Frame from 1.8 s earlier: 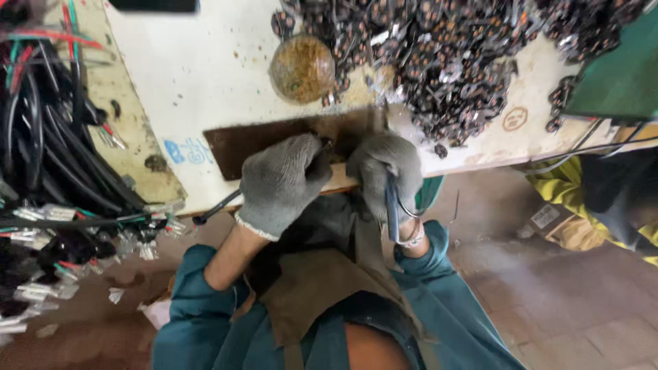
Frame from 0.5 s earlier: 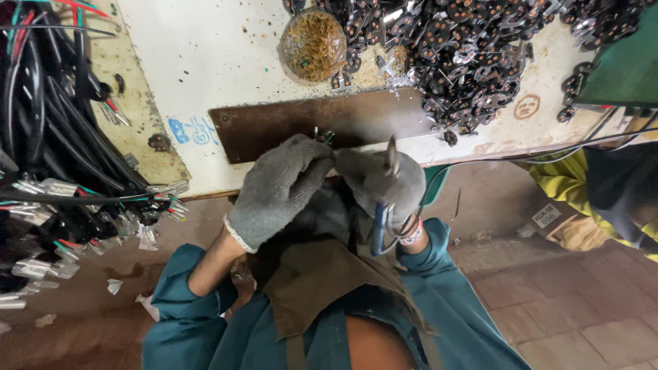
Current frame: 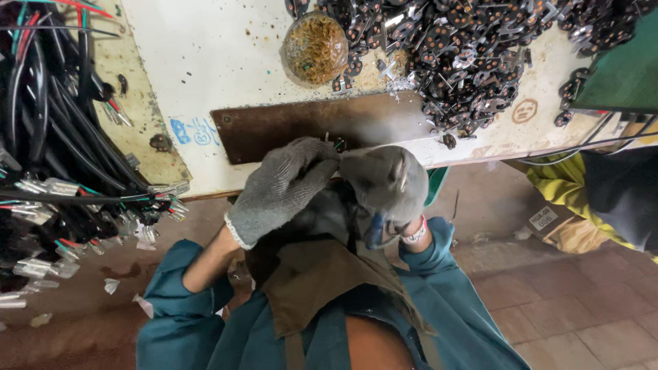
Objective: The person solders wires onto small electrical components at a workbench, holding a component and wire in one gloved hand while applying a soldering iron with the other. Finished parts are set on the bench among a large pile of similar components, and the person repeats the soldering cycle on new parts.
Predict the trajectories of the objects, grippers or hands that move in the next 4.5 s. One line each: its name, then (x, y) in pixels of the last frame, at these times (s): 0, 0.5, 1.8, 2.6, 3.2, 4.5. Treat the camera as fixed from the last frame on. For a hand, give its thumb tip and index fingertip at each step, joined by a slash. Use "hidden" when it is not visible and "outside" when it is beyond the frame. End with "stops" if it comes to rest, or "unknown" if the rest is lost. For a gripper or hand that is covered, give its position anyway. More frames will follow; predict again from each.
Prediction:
blue-handled soldering iron: (386, 206) (408, 189) (374, 176) (385, 174) (385, 199) (369, 205)
black cable with colored wires: (331, 144) (342, 167) (343, 171) (225, 182) stops
left hand: (328, 169)/(330, 160) (331, 176)/(332, 161) (332, 172)/(326, 164) (332, 147)/(329, 138) stops
right hand: (346, 172)/(348, 156) (347, 170)/(355, 160) (350, 156)/(355, 146) (342, 159)/(371, 140) (360, 179)/(368, 166) (348, 196)/(355, 180)

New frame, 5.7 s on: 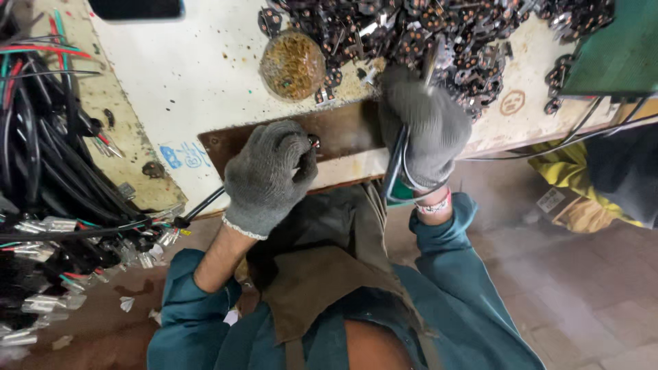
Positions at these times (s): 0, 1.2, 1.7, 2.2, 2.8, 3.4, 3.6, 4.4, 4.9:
blue-handled soldering iron: (404, 134) (398, 170) (422, 181) (407, 142) (374, 185) (402, 173) (409, 170) (377, 179) (380, 177)
black cable with colored wires: (210, 199) (208, 201) (196, 207) (198, 206) (198, 205) (198, 204) (197, 204) (197, 204) (211, 205)
small round black component: (314, 142) (312, 141) (297, 138) (297, 138) (298, 137) (300, 134) (299, 133) (300, 134) (317, 148)
left hand: (309, 150)/(303, 148) (308, 148)/(301, 146) (289, 146)/(284, 142) (291, 143)/(284, 140) (292, 143)/(286, 140) (293, 142)/(288, 137) (292, 142)/(288, 138) (293, 143)/(288, 139) (309, 153)/(303, 150)
right hand: (387, 107)/(397, 106) (369, 140)/(392, 137) (384, 135)/(404, 129) (379, 111)/(404, 102) (368, 173)/(354, 157) (375, 146)/(387, 141) (378, 146)/(394, 137) (361, 159)/(355, 148) (351, 158)/(356, 159)

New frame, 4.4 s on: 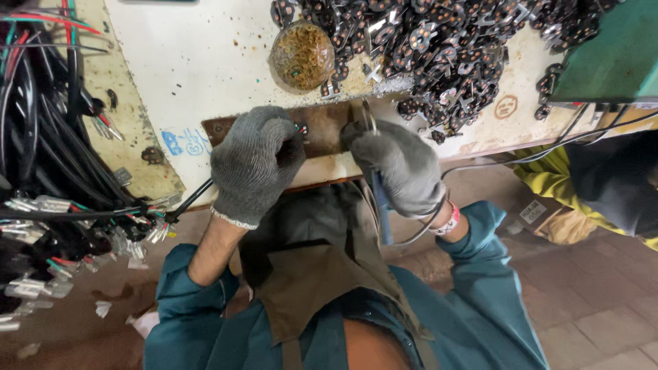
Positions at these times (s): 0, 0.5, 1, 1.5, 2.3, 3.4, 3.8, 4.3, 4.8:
blue-handled soldering iron: (376, 177) (378, 177) (399, 166) (404, 171) (387, 166) (382, 178) (371, 185) (398, 185) (390, 165)
black cable with colored wires: (197, 193) (211, 195) hidden hidden outside (43, 135) stops
black cable with colored wires: hidden hidden hidden hidden hidden (331, 168) (312, 157) (323, 155) (300, 137)
small round black component: (302, 129) (319, 144) hidden hidden hidden hidden hidden hidden hidden
left hand: (295, 139)/(290, 134) (311, 150)/(305, 145) (299, 171)/(298, 148) (252, 199)/(236, 190) (110, 261)/(110, 257) (318, 179)/(314, 175) (307, 173)/(310, 167) (315, 162)/(310, 155) (296, 140)/(286, 135)
right hand: (360, 158)/(356, 145) (350, 156)/(355, 158) (363, 131)/(379, 113) (378, 144)/(385, 133) (365, 138)/(383, 135) (334, 180)/(362, 155) (323, 186)/(344, 160) (352, 154)/(353, 150) (353, 146)/(383, 136)

